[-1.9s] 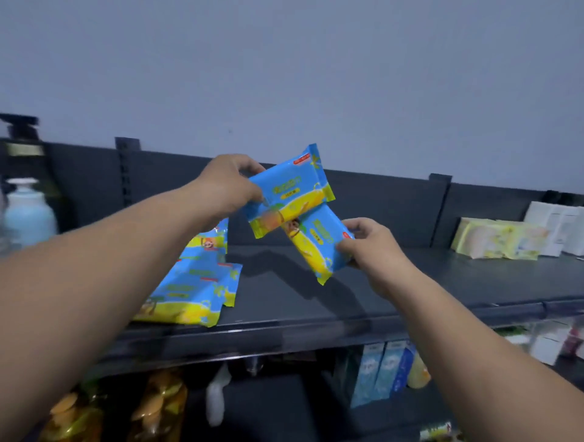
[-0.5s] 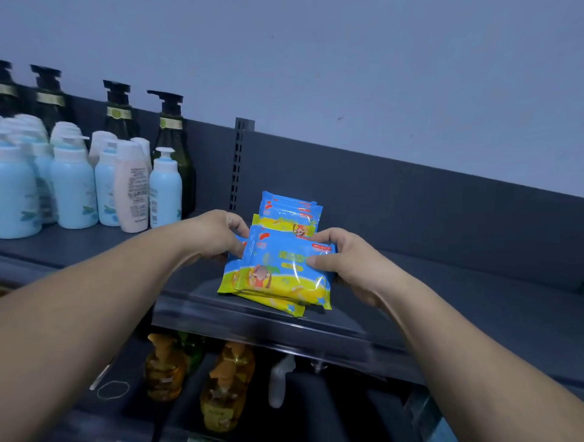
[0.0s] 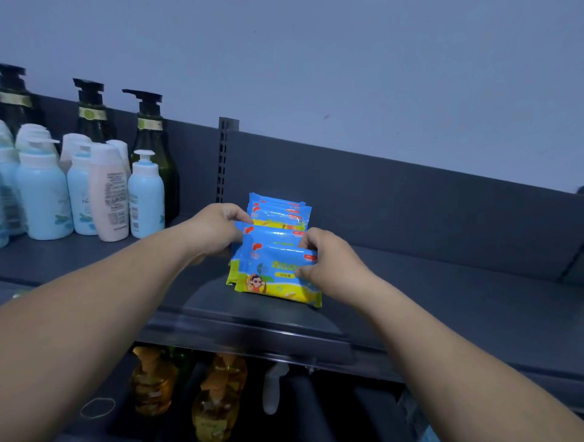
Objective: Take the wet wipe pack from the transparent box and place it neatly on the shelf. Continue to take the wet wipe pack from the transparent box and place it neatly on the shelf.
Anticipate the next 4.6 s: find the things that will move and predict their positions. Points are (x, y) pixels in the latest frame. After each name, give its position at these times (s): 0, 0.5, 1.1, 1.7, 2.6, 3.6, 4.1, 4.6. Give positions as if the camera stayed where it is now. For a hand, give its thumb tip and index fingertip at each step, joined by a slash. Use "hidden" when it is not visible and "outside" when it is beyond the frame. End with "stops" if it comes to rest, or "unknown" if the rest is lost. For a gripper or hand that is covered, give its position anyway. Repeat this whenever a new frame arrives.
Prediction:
blue and yellow wet wipe pack: (271, 240) (278, 239) (275, 245) (303, 253) stops
blue and yellow wet wipe pack: (279, 275) (272, 276) (259, 282) (270, 270) stops
left hand: (241, 239)/(253, 229) (261, 279)/(261, 240) (274, 270)/(268, 212) (308, 246)/(301, 196) (446, 303)/(436, 256) outside outside outside
right hand: (296, 271)/(304, 254) (279, 285)/(324, 234) (276, 262)/(305, 229) (336, 256)/(346, 227) (504, 319)/(506, 284) outside outside outside

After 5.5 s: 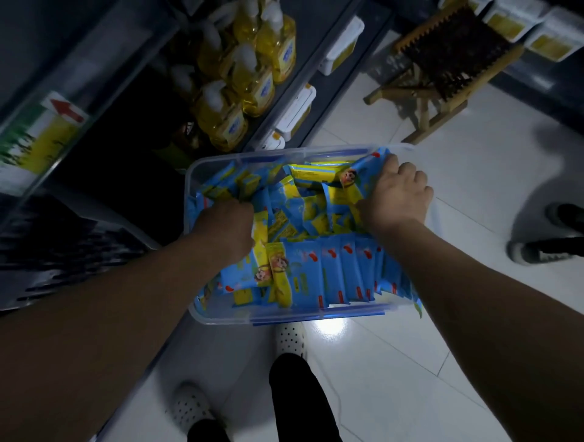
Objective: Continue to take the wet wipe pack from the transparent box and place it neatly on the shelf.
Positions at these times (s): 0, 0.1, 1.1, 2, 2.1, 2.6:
right hand: (369, 196)/(394, 159) (371, 192)/(390, 172) unknown

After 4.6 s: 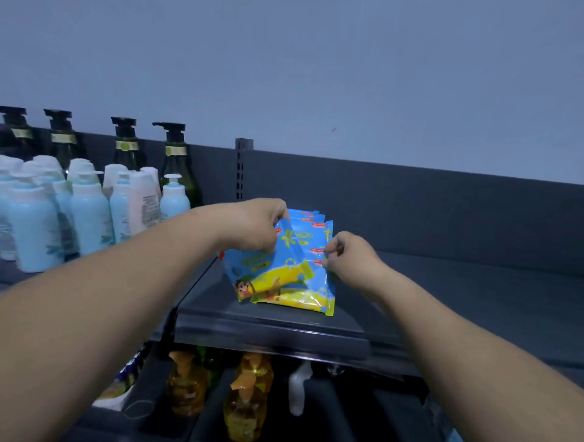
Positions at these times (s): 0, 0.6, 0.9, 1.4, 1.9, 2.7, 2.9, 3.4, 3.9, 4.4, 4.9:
blue and yellow wet wipe pack: (268, 262) (283, 296) (284, 289) stops
blue and yellow wet wipe pack: (301, 287) (326, 265) stops
left hand: (272, 243)/(283, 230) (305, 282)/(305, 250) (325, 265)/(318, 224) (394, 276)/(387, 232) outside outside outside outside outside outside outside
right hand: (324, 262)/(328, 256) (333, 239)/(329, 255) (341, 253)/(344, 240) (431, 280)/(436, 246) outside outside outside outside outside outside outside

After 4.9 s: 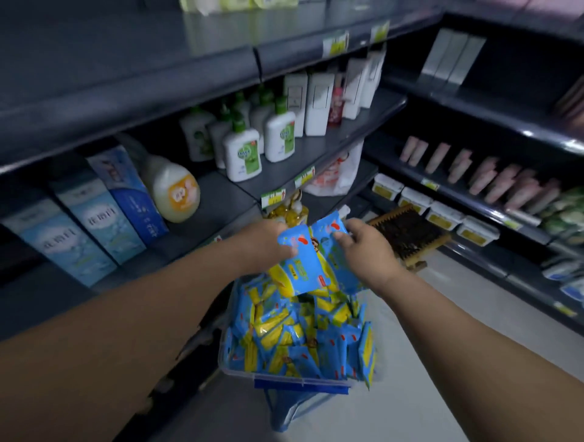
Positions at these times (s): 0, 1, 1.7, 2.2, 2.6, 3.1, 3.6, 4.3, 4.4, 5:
blue and yellow wet wipe pack: (297, 262) outside outside outside outside outside stops
blue and yellow wet wipe pack: (334, 251) outside outside outside outside outside stops
left hand: (301, 249)/(288, 247) outside outside outside outside outside outside (289, 218)/(277, 174) (300, 232)/(291, 193) (314, 309)/(307, 277)
right hand: (334, 228)/(333, 234) outside outside outside outside outside outside (338, 212)/(338, 188) (343, 233)/(343, 210) (336, 322)/(336, 302)

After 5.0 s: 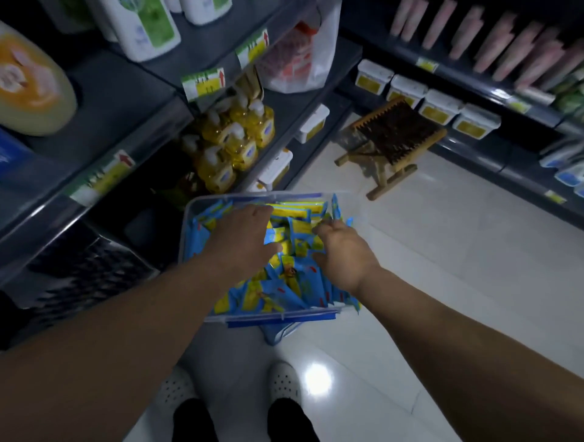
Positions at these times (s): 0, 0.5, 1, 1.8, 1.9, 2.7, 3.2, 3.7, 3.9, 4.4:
blue and yellow wet wipe pack: (278, 294) (282, 296) (265, 286) (65, 67) outside hidden hidden hidden hidden hidden
blue and yellow wet wipe pack: (306, 276) (300, 277) (291, 271) (177, 22) outside hidden hidden hidden hidden hidden
left hand: (283, 241)/(271, 200) (278, 295)/(280, 275) (255, 270)/(253, 277) (50, 23)/(47, 38) outside unknown
right hand: (314, 252)/(314, 227) (313, 277)/(315, 259) (296, 261)/(304, 254) (230, 59)/(209, 45) outside unknown

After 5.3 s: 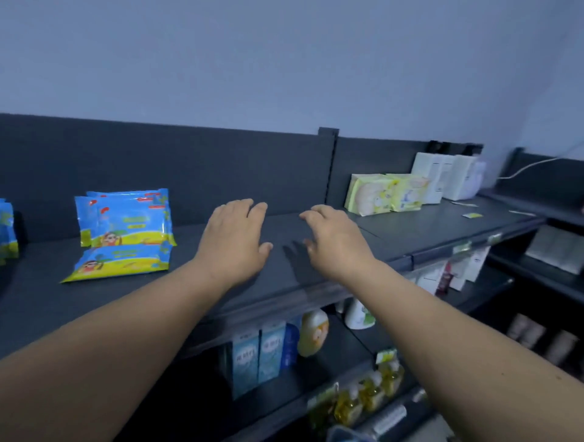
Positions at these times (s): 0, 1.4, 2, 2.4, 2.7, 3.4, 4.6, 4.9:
blue and yellow wet wipe pack: hidden outside outside outside outside outside (329, 259) (252, 234)
blue and yellow wet wipe pack: hidden outside outside outside outside outside (361, 224) (287, 199)
left hand: (272, 243)/(261, 201) outside outside outside outside (425, 427)/(428, 432) (333, 214)/(343, 217) (237, 190)/(245, 173)
right hand: (306, 237)/(303, 210) outside outside outside outside outside (345, 233)/(352, 225) (269, 221)/(278, 207)

